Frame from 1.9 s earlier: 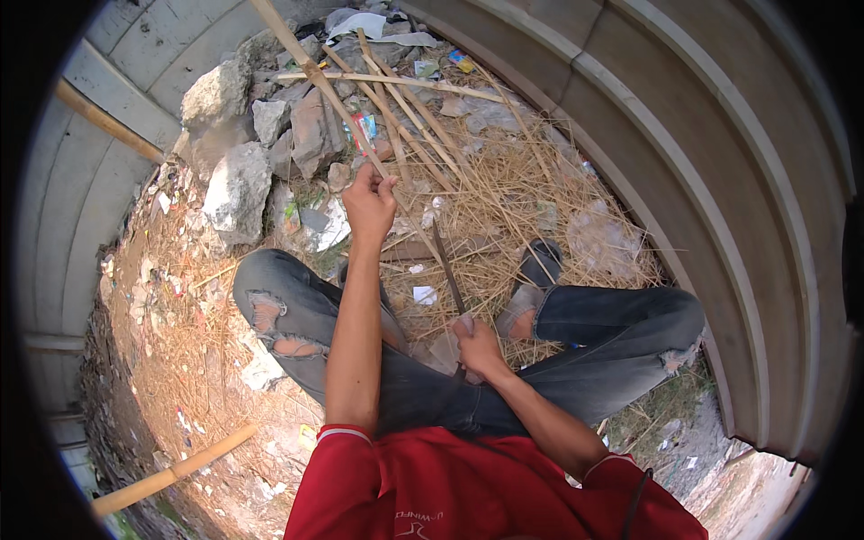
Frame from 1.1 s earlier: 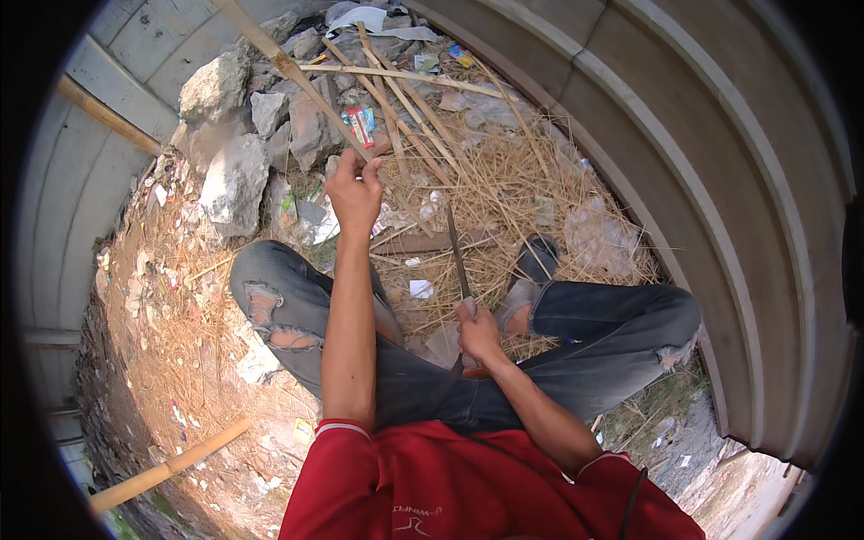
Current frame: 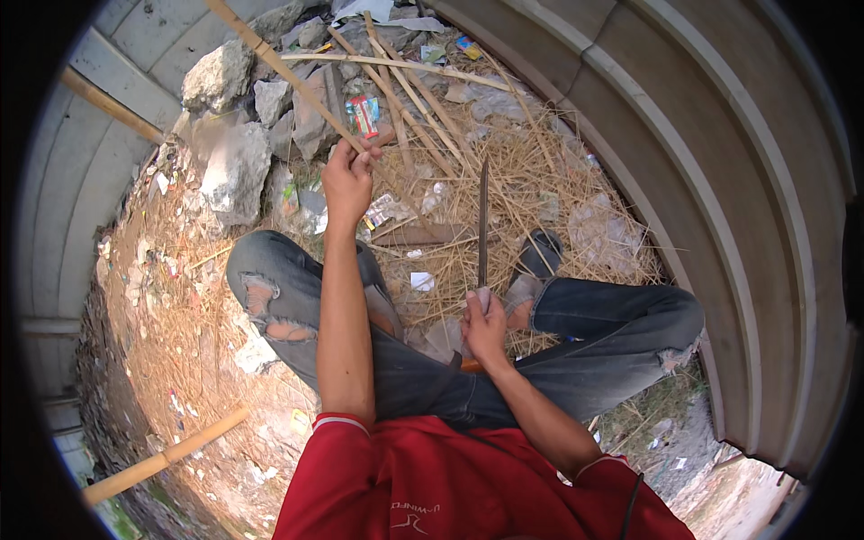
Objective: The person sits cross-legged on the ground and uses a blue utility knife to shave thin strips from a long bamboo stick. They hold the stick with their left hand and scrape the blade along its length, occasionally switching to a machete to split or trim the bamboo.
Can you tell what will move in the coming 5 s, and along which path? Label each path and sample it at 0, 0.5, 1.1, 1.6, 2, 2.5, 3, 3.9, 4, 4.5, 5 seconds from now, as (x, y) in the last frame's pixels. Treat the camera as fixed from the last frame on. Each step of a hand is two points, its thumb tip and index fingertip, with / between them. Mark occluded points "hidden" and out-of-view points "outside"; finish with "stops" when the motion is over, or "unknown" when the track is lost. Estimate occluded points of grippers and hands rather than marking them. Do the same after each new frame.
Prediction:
long bamboo strip: (274, 59) (252, 60) (260, 134) (408, 202) (463, 302) (475, 304) (482, 309) (474, 322) (472, 326) (475, 317) (449, 344)
machete: (483, 246) (609, 178) (665, 305) (615, 318) (590, 320) stops
blue utility knife: hidden hidden hidden (550, 360) (551, 348) (557, 315) (556, 290) (587, 244) (606, 234) (522, 303) (522, 306)
left hand: (364, 154)/(367, 143) (363, 147)/(357, 151) (277, 120)/(274, 126) (346, 242)/(372, 228) (447, 336)/(461, 357) (500, 302)/(519, 279) (486, 312)/(487, 295) (478, 314)/(476, 329) (479, 316)/(477, 331) (478, 307)/(477, 326) (450, 337)/(456, 356)
right hand: (469, 292)/(469, 304) (610, 248)/(603, 260) (648, 332)/(656, 337) (558, 342)/(570, 341) (548, 345)/(567, 339) (559, 310)/(565, 314) (548, 299)/(540, 297) (573, 239)/(576, 258) (581, 237)/(584, 254) (508, 311)/(533, 307) (674, 215)/(663, 242)

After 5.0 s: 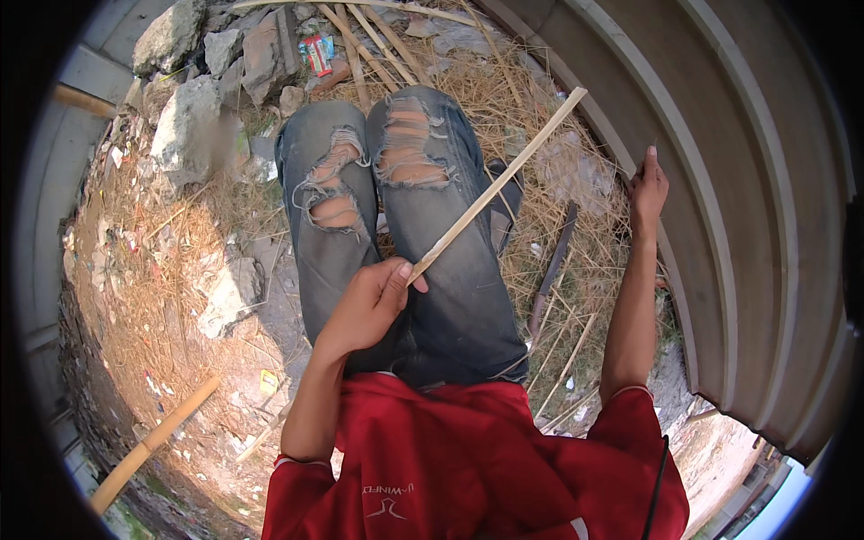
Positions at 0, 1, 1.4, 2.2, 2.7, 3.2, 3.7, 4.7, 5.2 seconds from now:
long bamboo strip: (409, 278) (432, 262) (430, 270) (413, 293) (433, 271) (427, 271) (409, 277) (402, 273) (428, 235)
blue utility knife: (488, 232) (487, 239) (528, 207) (614, 147) (551, 204) (510, 209) (634, 163) (655, 140) (474, 232)
left hand: (409, 269)/(418, 292) (443, 263)/(427, 263) (441, 273)/(423, 277) (422, 292)/(406, 295) (444, 272)/(424, 279) (444, 268)/(422, 276) (416, 277)/(401, 290) (410, 278)/(395, 287) (442, 238)/(420, 246)
right hand: (653, 148)/(641, 175) (478, 239)/(503, 241) (518, 207)/(531, 219) (604, 147)/(602, 169) (541, 205)/(550, 223) (499, 210)/(519, 218) (626, 165)/(614, 188) (646, 141)/(635, 168) (461, 237)/(482, 235)

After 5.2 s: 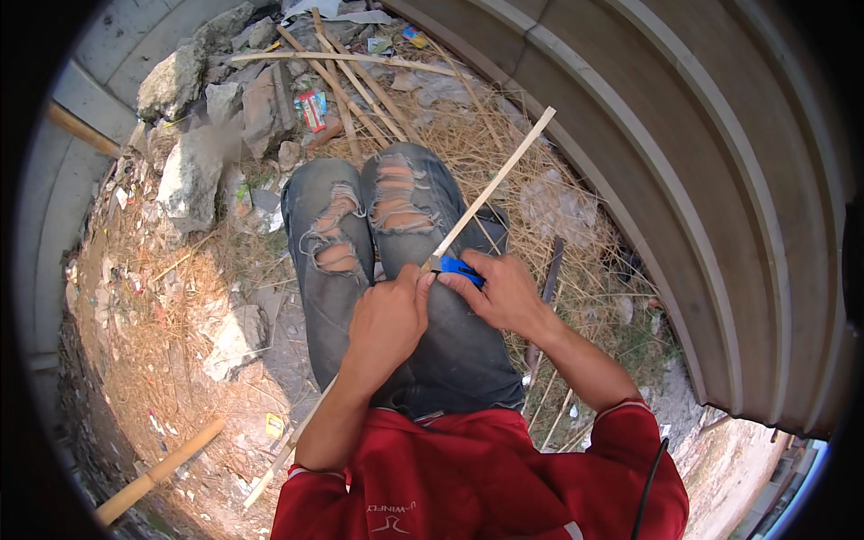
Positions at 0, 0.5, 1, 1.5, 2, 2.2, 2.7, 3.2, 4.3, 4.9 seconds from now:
long bamboo strip: (419, 275) (397, 325) (404, 277) (405, 275) (402, 291) (402, 272) (406, 270) (397, 295) (371, 303) (382, 281)
blue utility knife: (459, 270) (487, 241) (513, 212) (461, 248) (551, 185) (504, 232) (461, 237) (637, 172) (633, 170) hidden
left hand: (431, 277)/(413, 285) (406, 321)/(390, 334) (417, 278)/(401, 285) (412, 281)/(404, 272) (414, 292)/(407, 280) (417, 277)/(405, 282) (415, 276)/(398, 285) (406, 294)/(391, 305) (377, 305)/(366, 323) (385, 279)/(377, 307)
right hand: (448, 275)/(468, 273) (618, 161)/(609, 184) (505, 215)/(516, 230) (468, 235)/(488, 240) (554, 190)/(557, 216) (490, 236)/(501, 248) (456, 236)/(477, 237) (633, 172)/(625, 198) (627, 168)/(618, 193) (582, 173)/(582, 203)

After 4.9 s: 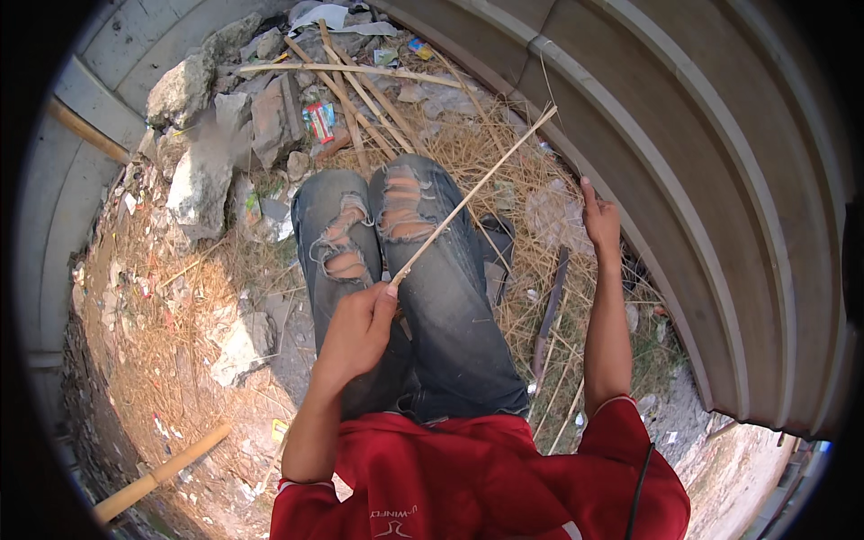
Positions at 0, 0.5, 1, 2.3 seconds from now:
long bamboo strip: (389, 289) (401, 292) (411, 287) (403, 289)
blue utility knife: hidden hidden (553, 216) (519, 193)
left hand: (392, 287)/(384, 314) (403, 291)/(392, 315) (415, 283)/(419, 309) (409, 294)/(404, 282)
right hand: (584, 182)/(585, 212) (591, 214)/(581, 236) (541, 204)/(528, 211) (516, 192)/(526, 212)

